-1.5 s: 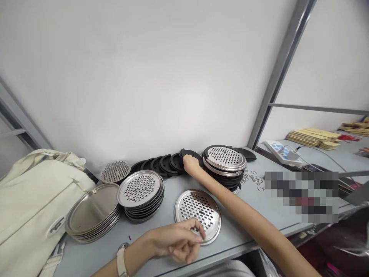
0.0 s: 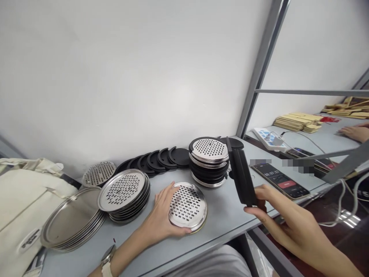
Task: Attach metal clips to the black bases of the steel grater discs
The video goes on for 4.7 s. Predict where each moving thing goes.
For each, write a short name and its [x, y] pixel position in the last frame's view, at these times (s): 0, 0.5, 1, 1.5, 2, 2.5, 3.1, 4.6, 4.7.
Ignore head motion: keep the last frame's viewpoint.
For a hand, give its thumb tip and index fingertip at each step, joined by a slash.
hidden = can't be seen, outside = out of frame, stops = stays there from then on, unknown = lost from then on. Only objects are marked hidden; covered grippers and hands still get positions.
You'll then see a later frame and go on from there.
round black plastic base: [243, 175] [234, 178] [233, 179] [230, 179] [233, 178] [233, 177] [241, 176] hidden [247, 214]
left hand: [188, 234]/[180, 189] [187, 239]/[185, 198] [187, 238]/[186, 196] [191, 237]/[186, 194] [186, 243]/[180, 189] [173, 200]/[168, 190] [175, 202]/[168, 192] [173, 201]/[173, 191] [174, 202]/[173, 191]
right hand: [252, 209]/[250, 196] [245, 209]/[243, 197] [245, 208]/[243, 196] [243, 212]/[240, 199] [246, 211]/[244, 199] [247, 210]/[245, 197] [254, 207]/[251, 197] unknown

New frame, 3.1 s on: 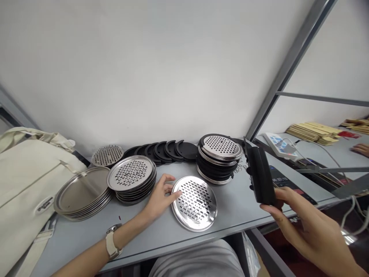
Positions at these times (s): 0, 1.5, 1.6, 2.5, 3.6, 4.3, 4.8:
round black plastic base: [261, 175] hidden [255, 213] [240, 207] [176, 157] [175, 163] [175, 163]
left hand: [182, 191]/[175, 181] [180, 191]/[179, 181] [180, 191]/[179, 181] [180, 197]/[183, 187] [181, 199]/[185, 185] [182, 201]/[186, 190] [188, 212]/[191, 191]

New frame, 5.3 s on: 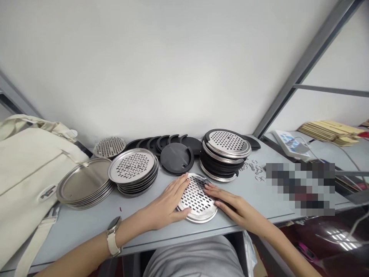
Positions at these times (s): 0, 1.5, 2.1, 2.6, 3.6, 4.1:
perforated steel grater disc: [198, 197] [203, 212] [198, 192] [194, 184] [195, 180] [196, 181]
left hand: [189, 211]/[191, 180] [195, 248]/[200, 191] [182, 198]/[192, 184] [180, 192]/[188, 174] [181, 189]/[181, 182] [180, 188]/[182, 179]
right hand: [215, 204]/[204, 191] [215, 244]/[209, 208] [212, 205]/[204, 186] [211, 182]/[205, 175] [210, 184]/[210, 181] [208, 185]/[205, 181]

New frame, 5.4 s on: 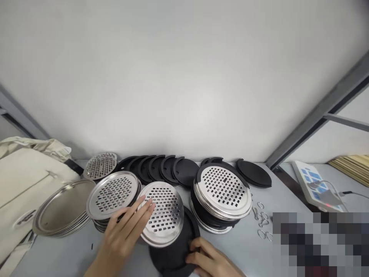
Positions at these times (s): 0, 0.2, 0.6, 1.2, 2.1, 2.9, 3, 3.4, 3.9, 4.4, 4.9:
perforated steel grater disc: [160, 213] [163, 231] [163, 233] [163, 235] [161, 242] [171, 254] [171, 253] [169, 246] [166, 240] [164, 237] [164, 237]
round black plastic base: [178, 245] [184, 249] [182, 243] [185, 241] [178, 262] [176, 262] [176, 261] [174, 253] [171, 245] [168, 240] [168, 240]
left hand: [140, 223]/[156, 208] [143, 242]/[158, 225] unknown
right hand: [196, 267]/[185, 263] [202, 275]/[190, 259] [200, 260]/[194, 240] [194, 275]/[192, 235] outside/[193, 255] outside/[200, 233] outside/[201, 231] [197, 267]/[199, 240] [202, 260]/[194, 247] [199, 259]/[190, 235] [255, 232]/[252, 226]

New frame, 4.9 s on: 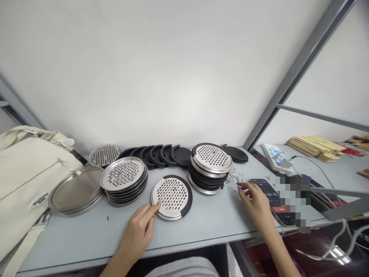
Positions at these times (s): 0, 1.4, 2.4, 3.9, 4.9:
small metal clip: hidden [233, 175] [235, 171] [177, 192] [176, 196]
left hand: [150, 214]/[162, 201] [152, 216]/[164, 201] [149, 216]/[158, 202] [175, 193]/[176, 189] [173, 200]/[176, 203]
right hand: [238, 187]/[235, 185] [237, 175]/[234, 175] [237, 174]/[237, 174] [178, 192]/[180, 195] [179, 193]/[178, 187]

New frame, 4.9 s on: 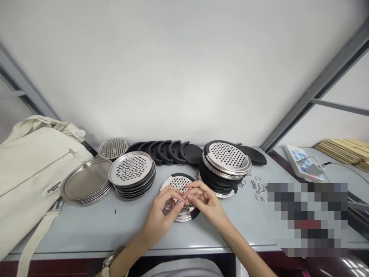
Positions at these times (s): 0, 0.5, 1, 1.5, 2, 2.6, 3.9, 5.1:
right hand: [189, 195]/[187, 188] [187, 199]/[187, 199] [187, 198]/[188, 199] [185, 199]/[190, 203] [186, 203]/[184, 203] [189, 199]/[190, 200] [187, 206]/[187, 207] [186, 207]/[186, 212]

